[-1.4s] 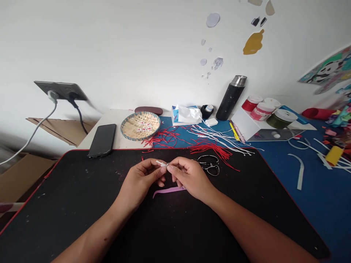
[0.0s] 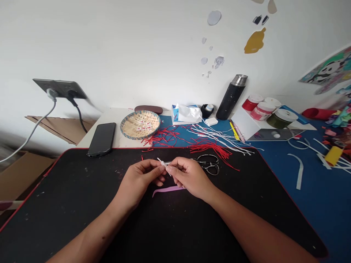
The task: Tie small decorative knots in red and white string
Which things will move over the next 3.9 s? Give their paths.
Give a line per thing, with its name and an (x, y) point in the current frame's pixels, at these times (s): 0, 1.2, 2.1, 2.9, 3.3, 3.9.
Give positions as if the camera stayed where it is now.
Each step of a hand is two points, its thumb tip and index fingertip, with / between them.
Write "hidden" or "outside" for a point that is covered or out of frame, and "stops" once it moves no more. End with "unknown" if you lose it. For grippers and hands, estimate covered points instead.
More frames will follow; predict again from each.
left hand: (168, 167)/(166, 169) (167, 167)/(165, 171) (166, 169)/(166, 162) (166, 168)/(165, 166) stops

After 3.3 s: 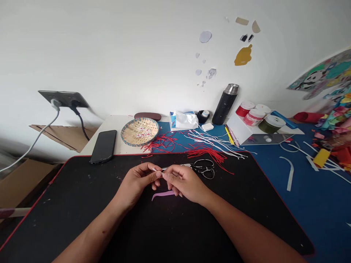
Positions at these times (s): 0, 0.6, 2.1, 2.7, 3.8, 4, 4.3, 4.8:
black smartphone: (104, 146) (104, 146) (104, 146) (104, 146) (107, 141) (108, 140) (109, 139) (109, 144)
left hand: (163, 172)/(162, 172) (164, 173)/(162, 173) (163, 172)/(166, 169) (164, 173)/(164, 173) (118, 144)/(102, 139) (117, 143)/(99, 137) (121, 139)/(102, 137) (104, 142)/(103, 139)

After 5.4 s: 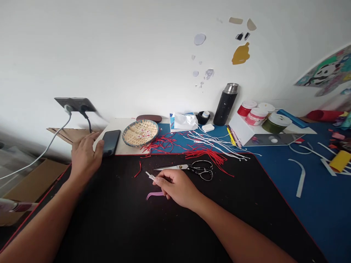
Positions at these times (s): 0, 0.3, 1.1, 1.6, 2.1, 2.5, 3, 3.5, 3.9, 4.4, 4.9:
short knotted white string: (152, 177) (158, 169) (157, 169) (157, 171) (157, 170) (159, 168) (158, 170) stops
left hand: (103, 139)/(102, 132) (147, 150)/(149, 147) (160, 170)/(160, 168) (159, 170)/(158, 170) (159, 169)/(158, 168) (160, 171)/(161, 166) (160, 170)/(159, 170) (160, 170)/(159, 169) (160, 170)/(159, 172) stops
right hand: (155, 178)/(155, 186) (159, 171)/(157, 177) (158, 171)/(161, 180) (158, 172)/(160, 181) (159, 171)/(160, 179) (161, 170)/(161, 177) (159, 174)/(159, 181) (159, 173)/(159, 180) (158, 174)/(158, 179) (160, 174)/(160, 178) (161, 176)/(161, 180)

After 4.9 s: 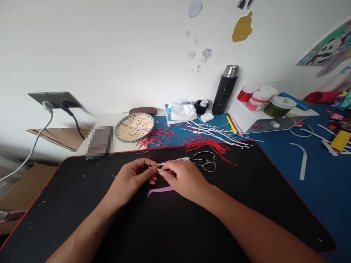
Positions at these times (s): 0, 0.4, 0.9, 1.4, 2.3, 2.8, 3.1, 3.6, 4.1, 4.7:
left hand: (160, 167)/(159, 170) (162, 168)/(160, 168) (160, 169)/(159, 165) (158, 168)/(160, 162) (159, 171)/(160, 165) (159, 170)/(160, 166) (161, 170)/(161, 168) (162, 171)/(159, 173) (161, 171)/(160, 170) (161, 167)/(160, 170)

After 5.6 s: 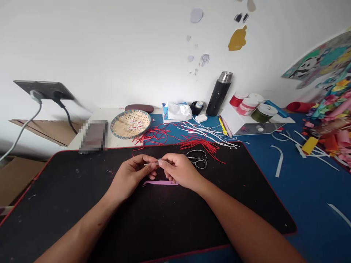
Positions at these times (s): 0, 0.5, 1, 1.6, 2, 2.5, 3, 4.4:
right hand: (159, 162)/(159, 168) (160, 160)/(158, 166) (161, 154)/(159, 161) (158, 160)/(159, 166) (157, 161)/(159, 167) (168, 151)/(168, 156) (206, 143)/(208, 147) (207, 140)/(207, 143)

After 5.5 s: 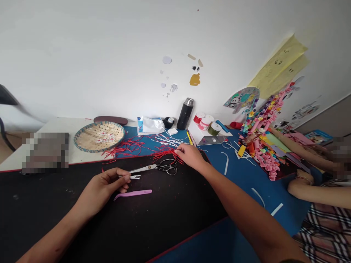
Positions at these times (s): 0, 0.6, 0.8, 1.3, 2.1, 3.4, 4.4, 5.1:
single red string: hidden hidden (176, 150) (146, 171) (140, 179) (131, 178) (126, 175) (123, 175)
right hand: (176, 150)/(177, 153) (175, 152)/(176, 154) (176, 148)/(177, 151) (142, 165)/(144, 166) (139, 180)/(135, 179) (136, 187)/(137, 190) (132, 175)/(133, 179) (128, 185)/(129, 190)

